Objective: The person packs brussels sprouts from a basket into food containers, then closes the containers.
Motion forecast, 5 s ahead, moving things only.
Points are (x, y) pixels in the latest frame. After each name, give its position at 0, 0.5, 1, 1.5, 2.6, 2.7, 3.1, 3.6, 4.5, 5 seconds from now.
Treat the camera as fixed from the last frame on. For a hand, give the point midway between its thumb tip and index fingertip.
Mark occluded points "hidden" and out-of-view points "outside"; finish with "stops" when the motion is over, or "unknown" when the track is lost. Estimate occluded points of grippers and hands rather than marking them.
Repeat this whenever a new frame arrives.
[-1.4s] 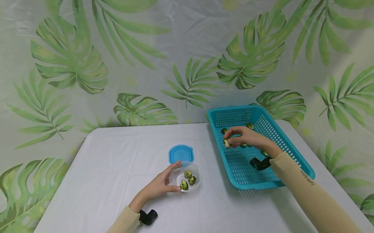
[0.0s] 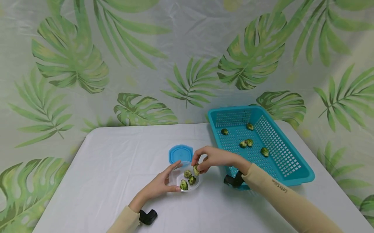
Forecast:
brussels sprout: (197, 170) (192, 176) (190, 186) stops
right hand: (198, 166) (193, 173) (193, 176) (198, 163) (223, 143) (226, 141) (236, 138) (245, 136) (244, 138) (242, 140)

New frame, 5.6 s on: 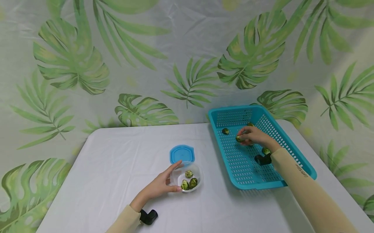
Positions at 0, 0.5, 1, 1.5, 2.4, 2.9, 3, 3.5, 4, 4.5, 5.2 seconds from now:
brussels sprout: (240, 138) (235, 136) (226, 137) (215, 144) (198, 159) (190, 167) (189, 168) (185, 175) (180, 177) stops
right hand: (240, 136) (235, 134) (226, 135) (216, 141) (198, 155) (192, 164) (191, 165) (188, 168) (193, 162) (202, 151) (213, 143)

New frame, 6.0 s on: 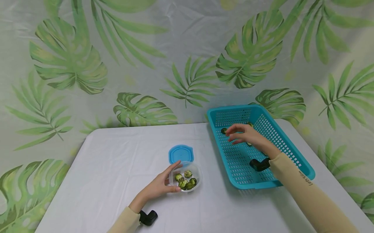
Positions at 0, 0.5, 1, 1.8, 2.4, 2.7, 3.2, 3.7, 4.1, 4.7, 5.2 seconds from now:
brussels sprout: (250, 144) (250, 144) (250, 144) (250, 144) (248, 140) (246, 138) (241, 135) (234, 135) (226, 137) (217, 143) (207, 148)
right hand: (229, 135) (239, 131) (245, 131) (249, 136) (249, 138) (246, 136) (241, 134) (233, 134) (227, 136) (217, 140) (209, 145)

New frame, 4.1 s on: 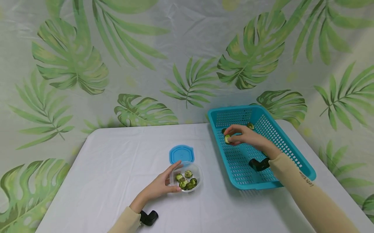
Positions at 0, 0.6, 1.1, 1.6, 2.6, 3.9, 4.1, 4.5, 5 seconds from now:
brussels sprout: (228, 138) (218, 144) (209, 150) (199, 159) (190, 170) (186, 179) stops
right hand: (228, 137) (219, 142) (211, 147) (201, 156) (193, 167) (205, 153) (211, 148) (221, 143) (234, 139)

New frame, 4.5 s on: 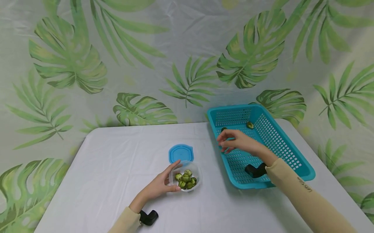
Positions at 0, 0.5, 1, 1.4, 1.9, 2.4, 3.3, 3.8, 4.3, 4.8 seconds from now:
brussels sprout: (265, 150) (265, 150) (265, 150) (265, 150) (265, 150) (265, 151) (256, 153) (254, 152) (249, 147) (241, 143)
right hand: (221, 143) (234, 138) (247, 136) (253, 138) (258, 141) (259, 145) (254, 151) (253, 150) (248, 144) (241, 141)

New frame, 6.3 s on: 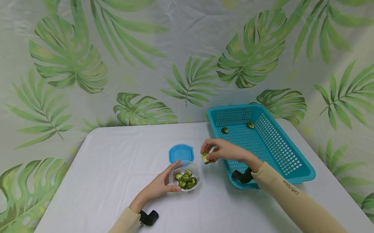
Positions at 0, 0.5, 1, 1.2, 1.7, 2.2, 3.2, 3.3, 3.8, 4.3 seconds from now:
brussels sprout: (206, 157) (197, 166) (193, 170) stops
right hand: (205, 155) (199, 163) (194, 168) (193, 169) (195, 160) (209, 137) (230, 120) (230, 120) (230, 125) (228, 128)

